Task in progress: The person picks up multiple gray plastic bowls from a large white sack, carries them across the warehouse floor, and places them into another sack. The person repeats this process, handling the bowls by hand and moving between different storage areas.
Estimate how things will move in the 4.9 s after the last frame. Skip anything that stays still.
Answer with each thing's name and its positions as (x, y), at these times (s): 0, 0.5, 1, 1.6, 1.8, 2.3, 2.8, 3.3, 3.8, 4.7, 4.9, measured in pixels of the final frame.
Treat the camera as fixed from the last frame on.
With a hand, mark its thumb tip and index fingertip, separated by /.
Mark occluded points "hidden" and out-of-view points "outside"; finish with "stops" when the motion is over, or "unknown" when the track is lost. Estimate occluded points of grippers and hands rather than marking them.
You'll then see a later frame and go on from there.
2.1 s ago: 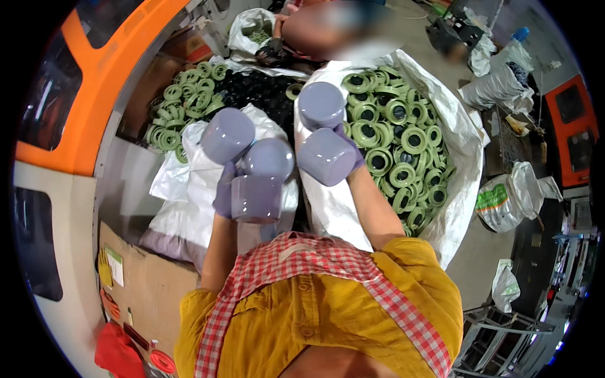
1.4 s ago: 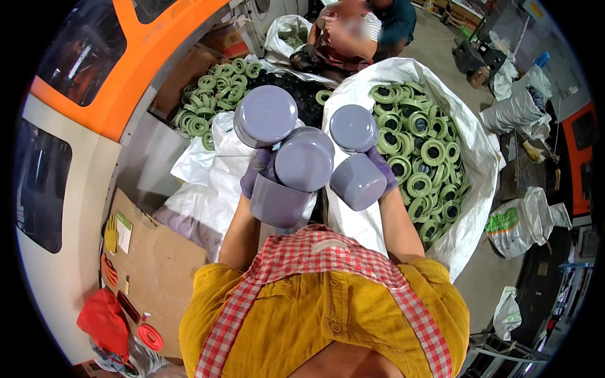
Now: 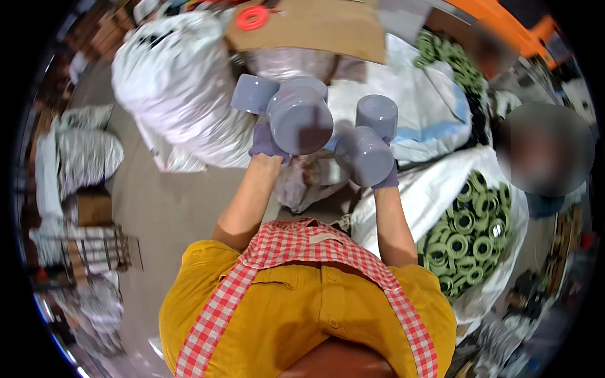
gray plastic bowl: (377, 115) (186, 148) (119, 186) (94, 189) (86, 186) (81, 172) (81, 140) (103, 120) (121, 115) (105, 112) (102, 97)
gray plastic bowl: (364, 156) (199, 174) (141, 200) (109, 195) (98, 196) (90, 186) (84, 155) (99, 133) (115, 120) (105, 112) (102, 102)
gray plastic bowl: (255, 94) (120, 206) (103, 235) (75, 229) (66, 222) (62, 204) (59, 170) (70, 132) (96, 109) (108, 90) (102, 88)
pair of gray plastic bowls: (300, 115) (152, 198) (122, 228) (90, 223) (79, 220) (72, 203) (68, 169) (75, 141) (100, 121) (106, 105) (101, 100)
left hand: (277, 106)/(291, 100) (131, 210)/(135, 196) (113, 241)/(116, 226) (80, 232)/(85, 221) (69, 228)/(73, 217) (65, 209)/(67, 202) (62, 172)/(64, 170) (70, 138)/(77, 132) (97, 113)/(102, 111) (106, 94)/(110, 95) (101, 92)/(104, 92)
right hand: (385, 138)/(366, 131) (190, 179)/(187, 171) (129, 180)/(128, 193) (98, 182)/(99, 187) (90, 184)/(91, 189) (85, 170)/(85, 176) (82, 143)/(83, 146) (100, 126)/(103, 124) (117, 118)/(119, 116) (103, 114)/(107, 111) (99, 102)/(106, 98)

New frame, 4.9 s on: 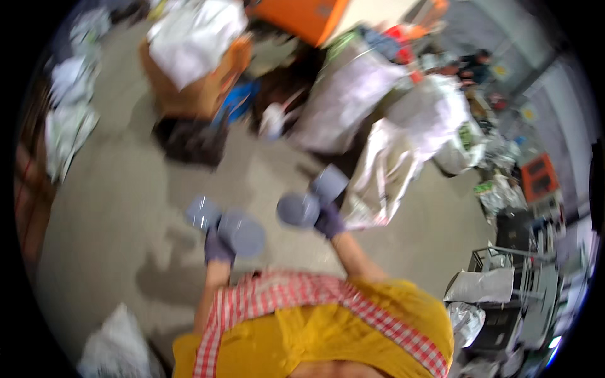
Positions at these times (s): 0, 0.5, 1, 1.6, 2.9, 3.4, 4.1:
gray plastic bowl: (329, 183) (205, 174) (127, 164) (100, 120) (122, 57) (137, 34) (145, 19)
gray plastic bowl: (299, 210) (231, 218) (148, 199) (102, 138) (117, 66) (134, 41) (141, 24)
gray plastic bowl: (203, 214) (136, 238) (86, 204) (58, 154) (79, 58) (107, 35) (124, 17)
pair of gray plastic bowls: (240, 233) (179, 250) (115, 220) (73, 155) (86, 62) (97, 42) (115, 20)
left hand: (215, 221)/(227, 214) (148, 251)/(160, 238) (93, 220)/(106, 214) (60, 158)/(67, 153) (80, 60)/(83, 61) (103, 40)/(103, 40) (119, 20)/(120, 20)
right hand: (322, 200)/(315, 190) (229, 183)/(214, 193) (147, 163)/(136, 176) (109, 120)/(99, 129) (124, 57)/(120, 62) (138, 34)/(135, 38) (147, 19)/(144, 21)

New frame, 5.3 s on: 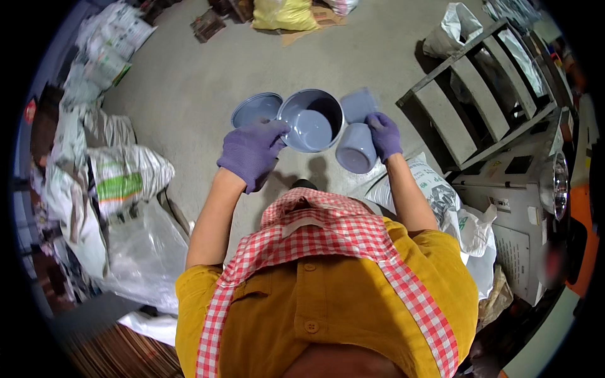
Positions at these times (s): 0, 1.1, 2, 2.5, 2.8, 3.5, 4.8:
gray plastic bowl: (358, 106) outside hidden hidden hidden hidden (512, 21)
gray plastic bowl: (356, 148) hidden outside outside outside hidden hidden
gray plastic bowl: (309, 120) outside outside outside outside outside (509, 3)
pair of gray plastic bowls: (255, 115) outside outside outside outside outside (512, 3)
left hand: (279, 142)/(284, 129) outside outside outside outside outside outside/(508, 1)
right hand: (368, 116)/(366, 115) outside outside outside outside outside (512, 20)/(510, 21)

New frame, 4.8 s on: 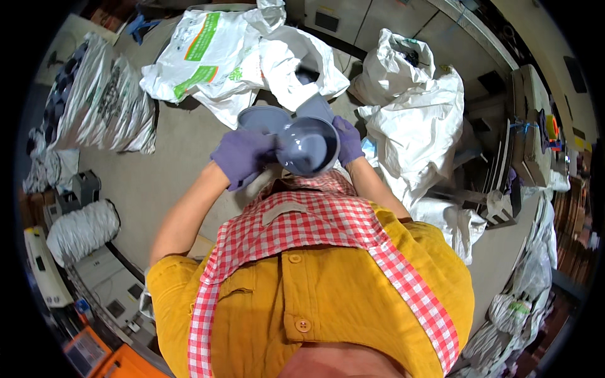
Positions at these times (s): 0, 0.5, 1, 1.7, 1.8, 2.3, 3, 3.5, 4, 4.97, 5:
gray plastic bowl: (315, 108) (321, 50) (298, 16) (291, 7) (291, 7) (290, 1) (291, 9) (296, 52) hidden hidden hidden
gray plastic bowl: hidden (322, 89) (303, 52) (288, 47) (289, 46) (286, 36) (294, 44) (307, 74) (286, 32) (278, 19) (279, 21)
gray plastic bowl: (307, 146) (265, 68) (260, 15) (257, 2) (256, 0) (258, 2) (253, 9) (222, 28) (242, 21) (240, 14) (237, 16)
pair of gray plastic bowls: (263, 124) (237, 106) (248, 57) (243, 44) (243, 42) (244, 43) (241, 48) (217, 67) (231, 61) stops
left hand: (272, 155)/(278, 146) (242, 88)/(241, 80) (247, 36)/(244, 33) (244, 23)/(243, 20) (244, 21)/(243, 18) (247, 22)/(246, 20) (241, 28)/(240, 26) (213, 47)/(212, 46) (230, 40)/(229, 38) (231, 34)/(229, 32) (228, 35)/(226, 33)
right hand: (337, 117)/(328, 121) (334, 67)/(333, 68) (318, 30)/(316, 30) (297, 30)/(306, 26) (293, 32)/(305, 25) (288, 22)/(302, 16) (290, 28)/(303, 24) (301, 53)/(312, 50) (307, 29)/(310, 24) (288, 34)/(288, 27) (289, 35)/(289, 29)

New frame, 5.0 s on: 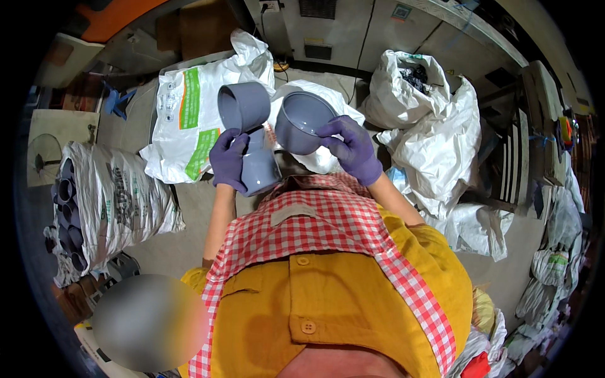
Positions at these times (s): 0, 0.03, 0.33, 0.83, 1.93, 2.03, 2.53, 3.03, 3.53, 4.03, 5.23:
gray plastic bowl: (244, 106) (241, 109) (240, 114) (281, 111) (298, 115) (300, 114) (295, 112) (303, 114) (300, 117) (303, 114) (316, 115)
pair of gray plastic bowls: (259, 162) (257, 164) (241, 173) (238, 162) (231, 155) (233, 153) (235, 151) (262, 183) (268, 184) (262, 170) (253, 146)
left hand: (245, 138)/(240, 133) (242, 139)/(238, 134) (240, 149)/(235, 142) (267, 147)/(262, 133) (282, 144)/(276, 130) (283, 143)/(277, 129) (282, 142)/(277, 134) (288, 146)/(286, 141) (290, 145)/(286, 141) (295, 145)/(289, 138) (294, 145)/(294, 130)
right hand: (326, 143)/(323, 135) (326, 142)/(323, 134) (311, 131)/(317, 104) (311, 113)/(309, 98) (328, 120)/(316, 110) (328, 119)/(317, 110) (312, 131)/(315, 103) (300, 139)/(330, 101) (309, 133)/(328, 105) (324, 132)/(329, 102) (318, 145)/(326, 118)

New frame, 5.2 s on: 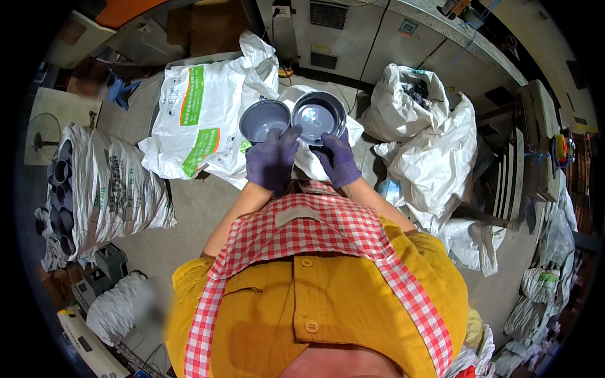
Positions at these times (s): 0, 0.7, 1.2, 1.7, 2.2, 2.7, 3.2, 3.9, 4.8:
gray plastic bowl: (319, 118) (312, 125) (315, 135) hidden hidden hidden hidden hidden hidden
pair of gray plastic bowls: (266, 129) (246, 130) (294, 159) (310, 132) (304, 100) (292, 74) (292, 74) hidden hidden
white woven sack with orange print: (314, 132) (314, 132) (314, 132) (314, 132) (314, 132) (309, 130) (302, 68) (291, 70) (236, 130)
left hand: (295, 145)/(296, 131) (266, 142)/(260, 136) (274, 141)/(276, 142) (284, 132)/(290, 132) (300, 125)/(298, 123) (276, 150)/(269, 149) (274, 78)/(271, 81) (256, 93)/(251, 93) (177, 256)/(181, 256)
right hand: (318, 147)/(328, 123) (317, 129)/(312, 128) (336, 160)/(333, 160) (371, 182)/(368, 182) (342, 170)/(355, 164) (341, 154)/(347, 160) (369, 76)/(367, 76) (357, 71)/(359, 69) (155, 171)/(153, 169)

